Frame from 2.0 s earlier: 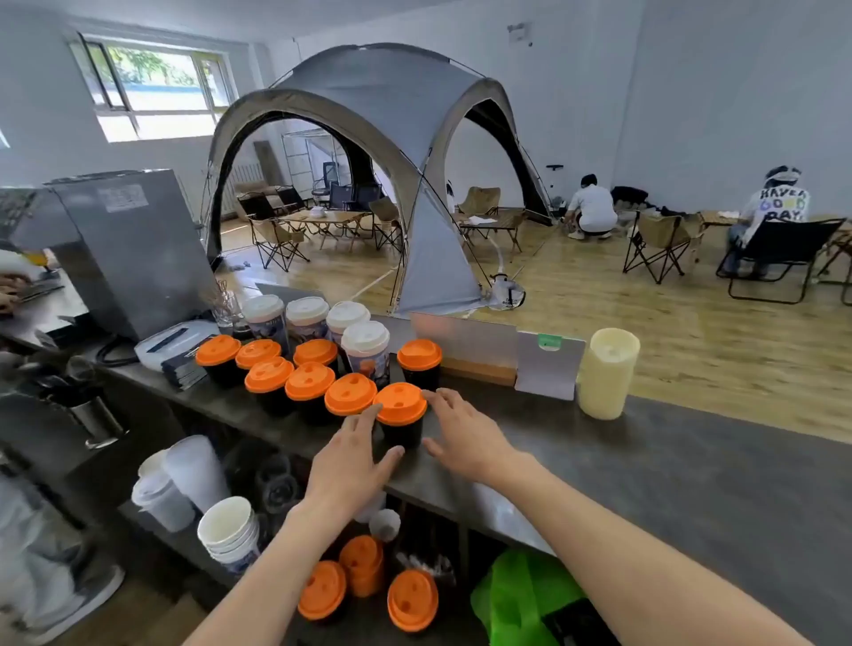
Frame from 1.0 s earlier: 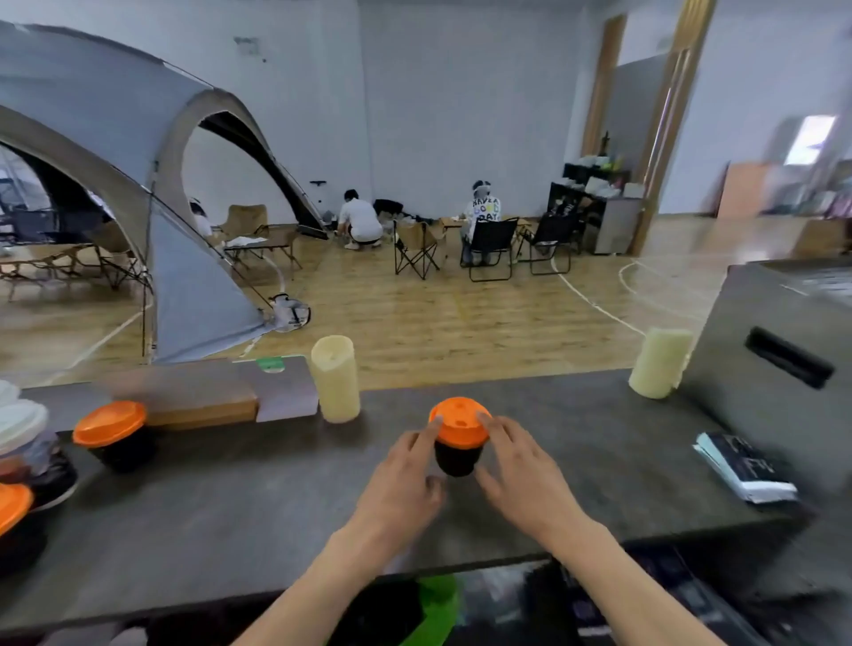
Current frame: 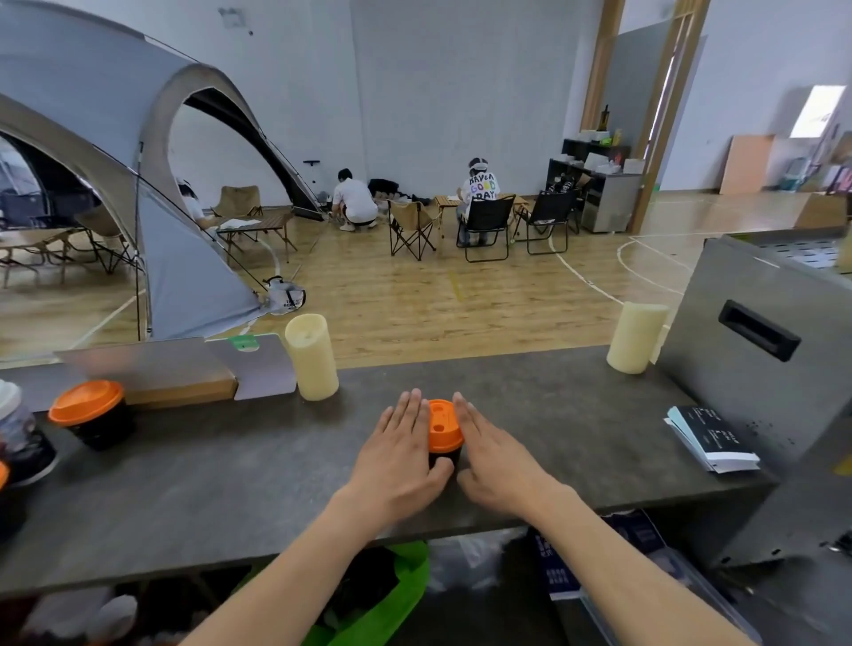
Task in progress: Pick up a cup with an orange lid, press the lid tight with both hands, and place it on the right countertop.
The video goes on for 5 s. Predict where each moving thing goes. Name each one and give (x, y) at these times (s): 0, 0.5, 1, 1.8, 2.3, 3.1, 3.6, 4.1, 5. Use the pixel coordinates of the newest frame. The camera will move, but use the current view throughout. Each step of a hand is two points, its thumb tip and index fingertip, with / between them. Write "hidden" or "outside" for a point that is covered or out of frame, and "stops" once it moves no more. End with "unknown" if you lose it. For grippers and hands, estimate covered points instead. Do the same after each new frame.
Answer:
black cup with orange lid: (443, 436) (437, 433) (440, 430) (427, 427) (422, 428) (417, 426) (415, 383) (421, 380) (418, 377)
left hand: (443, 451)/(424, 392) (417, 415)/(408, 373) (437, 448)/(428, 387) (422, 453)/(409, 393) (409, 439)/(403, 381) (411, 456)/(390, 391) (395, 388)/(415, 400) (407, 378)/(417, 386) (401, 380)/(396, 377)
right hand: (462, 469)/(459, 392) (453, 463)/(462, 404) (453, 465)/(447, 389) (437, 458)/(436, 384) (441, 444)/(435, 374) (429, 460)/(445, 394) (434, 382)/(444, 383) (437, 374)/(451, 374) (457, 371)/(451, 368)

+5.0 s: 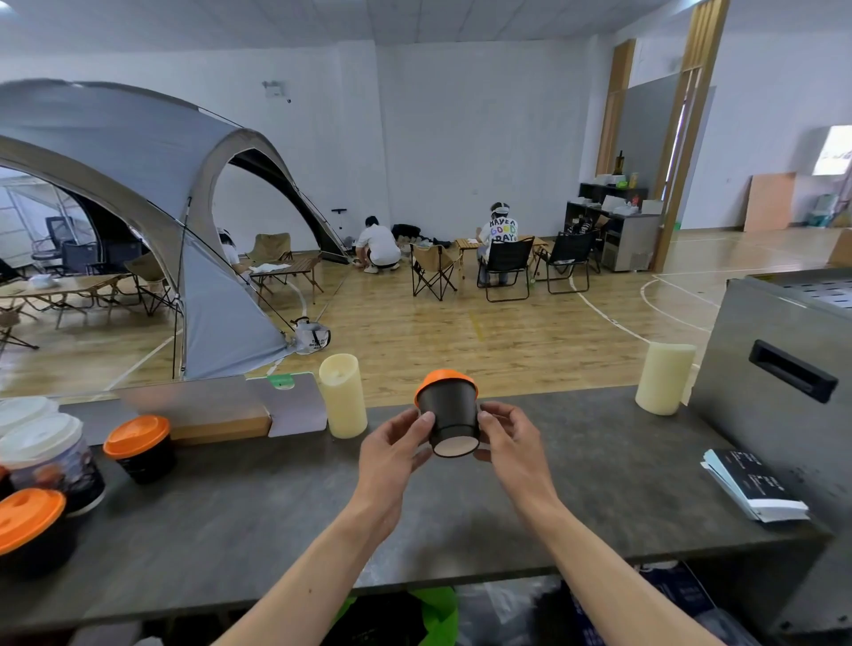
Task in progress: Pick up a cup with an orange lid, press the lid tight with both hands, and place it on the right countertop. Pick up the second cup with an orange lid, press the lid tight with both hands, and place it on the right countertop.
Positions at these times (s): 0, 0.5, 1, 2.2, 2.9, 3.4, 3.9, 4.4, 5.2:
black cup with orange lid: (449, 414) (454, 416) (467, 422) (613, 385) stops
black cup with orange lid: (33, 531) (33, 531) (33, 531) (33, 531) (33, 531) (33, 531) (39, 526) (98, 504) (421, 456)
left hand: (431, 417)/(426, 415) (430, 422)/(424, 421) (458, 426)/(439, 420) (602, 414)/(599, 387) (532, 400)/(526, 382) (253, 444)/(248, 424) outside (34, 534)/(42, 492) (405, 473)/(405, 438)
right hand: (486, 409)/(479, 407) (488, 409)/(482, 408) (497, 414)/(479, 433) (637, 428)/(631, 393) (575, 408)/(572, 404) (289, 446)/(287, 437) (19, 536)/(31, 480) (56, 534)/(76, 476) (426, 479)/(426, 439)

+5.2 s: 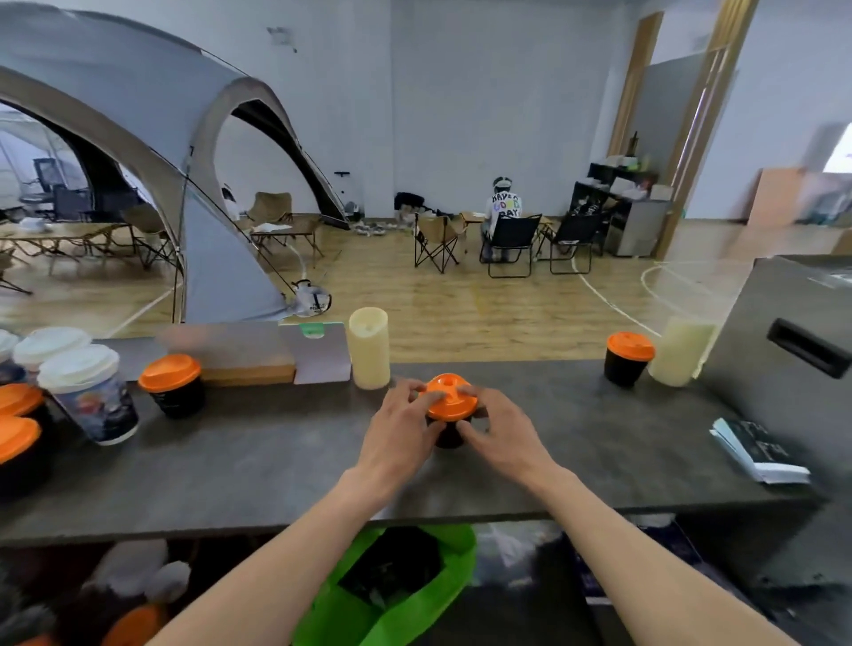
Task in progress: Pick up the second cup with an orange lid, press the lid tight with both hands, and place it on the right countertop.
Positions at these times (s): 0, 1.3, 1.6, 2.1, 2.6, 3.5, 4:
left hand: (442, 421)/(442, 388) (435, 399)/(432, 365) (447, 414)/(440, 376) (430, 399)/(423, 363) (452, 418)/(440, 377) (443, 419)/(431, 372) (435, 402)/(420, 364)
right hand: (461, 427)/(460, 391) (464, 434)/(479, 379) (456, 455)/(458, 374) (456, 431)/(467, 367) (452, 448)/(451, 373) (455, 448)/(462, 376) (453, 402)/(468, 381)

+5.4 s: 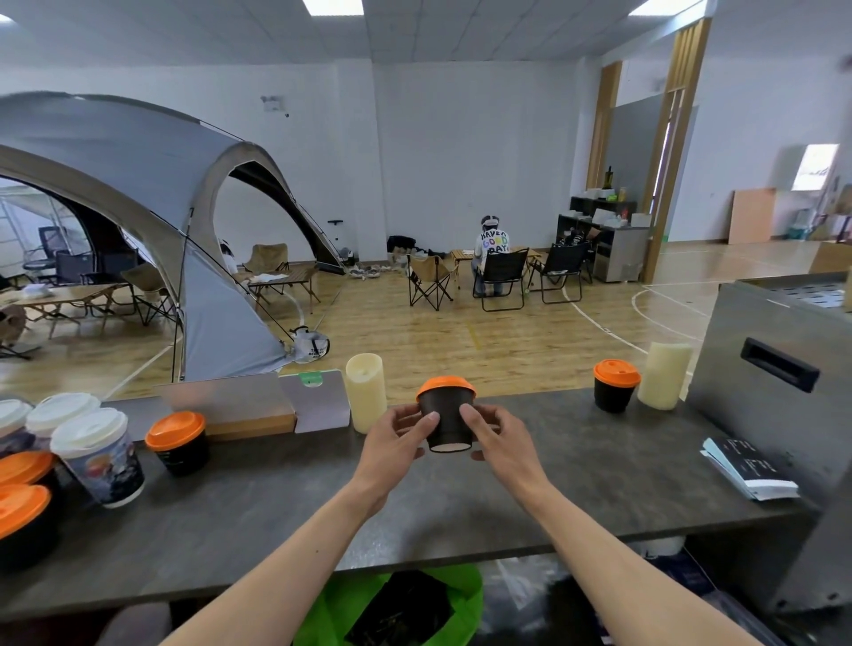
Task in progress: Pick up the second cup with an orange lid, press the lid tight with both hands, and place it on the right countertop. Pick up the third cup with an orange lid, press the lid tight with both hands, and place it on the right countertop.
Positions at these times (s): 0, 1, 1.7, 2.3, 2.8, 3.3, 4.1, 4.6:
black cup with orange lid: (447, 414) (456, 420) (493, 403) (558, 388) (565, 392) stops
black cup with orange lid: (180, 442) (180, 442) (180, 442) (180, 442) (180, 442) (180, 442) (180, 442) (200, 440)
left hand: (433, 412)/(422, 406) (448, 430)/(434, 418) (485, 431)/(475, 397) (545, 415)/(552, 388) (555, 422)/(552, 394) (496, 417)/(491, 389) (173, 465)/(169, 417) (179, 470)/(188, 420)
right hand: (466, 405)/(471, 407) (484, 424)/(475, 410) (518, 422)/(516, 399) (584, 425)/(583, 389) (586, 431)/(585, 395) (553, 416)/(551, 411) (194, 456)/(200, 408) (219, 465)/(211, 420)

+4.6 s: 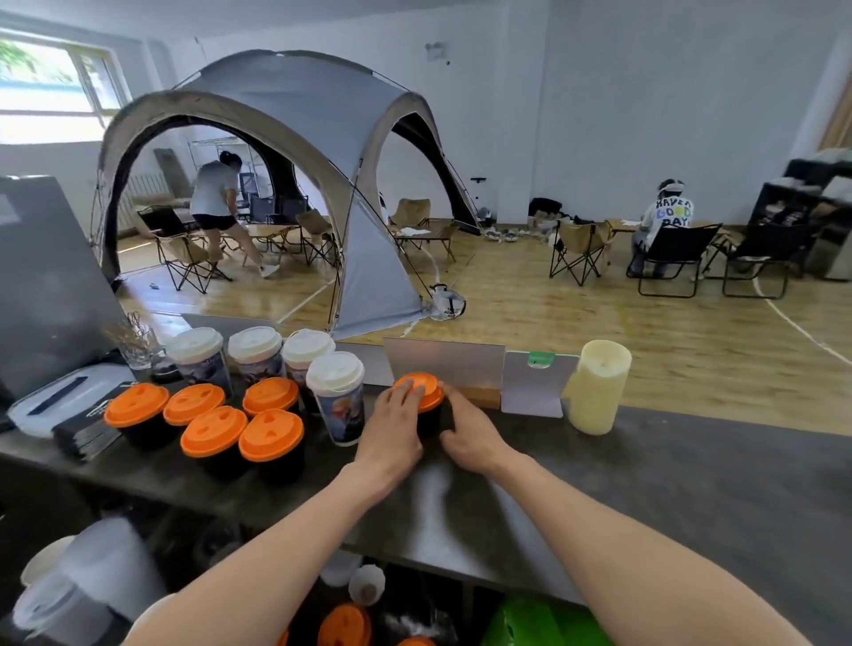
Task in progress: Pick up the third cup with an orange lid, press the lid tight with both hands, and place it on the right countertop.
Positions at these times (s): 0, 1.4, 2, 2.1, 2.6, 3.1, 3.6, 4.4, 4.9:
black cup with orange lid: (422, 402) (694, 495) (692, 493) (692, 493) (689, 496) (676, 492) (671, 492) (679, 490) (695, 466)
left hand: (411, 431)/(418, 381) (718, 488)/(682, 438) (702, 478)/(679, 431) (702, 479)/(679, 433) (687, 466)/(665, 423) (678, 462)/(654, 427) (669, 454)/(643, 427) (698, 504)/(674, 450) (708, 476)/(658, 414)
right hand: (451, 438)/(439, 386) (730, 485)/(713, 447) (729, 476)/(718, 437) (730, 480)/(715, 443) (731, 465)/(735, 435) (713, 473)/(711, 457) (718, 463)/(698, 457) (707, 503)/(721, 459) (732, 459)/(735, 433)

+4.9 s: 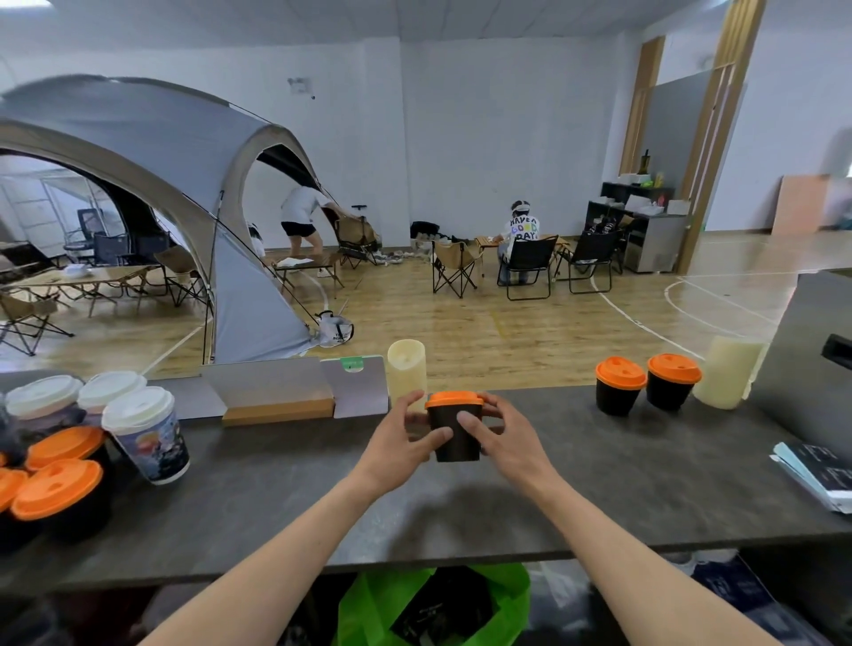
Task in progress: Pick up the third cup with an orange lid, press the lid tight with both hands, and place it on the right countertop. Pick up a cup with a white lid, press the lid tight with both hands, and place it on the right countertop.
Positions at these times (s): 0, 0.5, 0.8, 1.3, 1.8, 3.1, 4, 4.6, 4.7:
black cup with orange lid: (455, 426) (455, 416) (459, 411) (459, 407) (464, 409) (553, 386) (556, 389) (556, 389) hidden
left hand: (449, 430)/(423, 391) (434, 421)/(423, 393) (435, 414)/(427, 405) (436, 421)/(434, 405) (449, 423)/(437, 405) (543, 418)/(551, 385) (527, 413)/(514, 386) (236, 444)/(224, 414) (178, 454)/(164, 422)
right hand: (461, 413)/(475, 394) (467, 403)/(479, 404) (478, 403)/(486, 402) (480, 405)/(485, 401) (491, 407)/(491, 404) (581, 409)/(576, 385) (579, 422)/(572, 420) (283, 444)/(284, 416) (231, 448)/(240, 411)

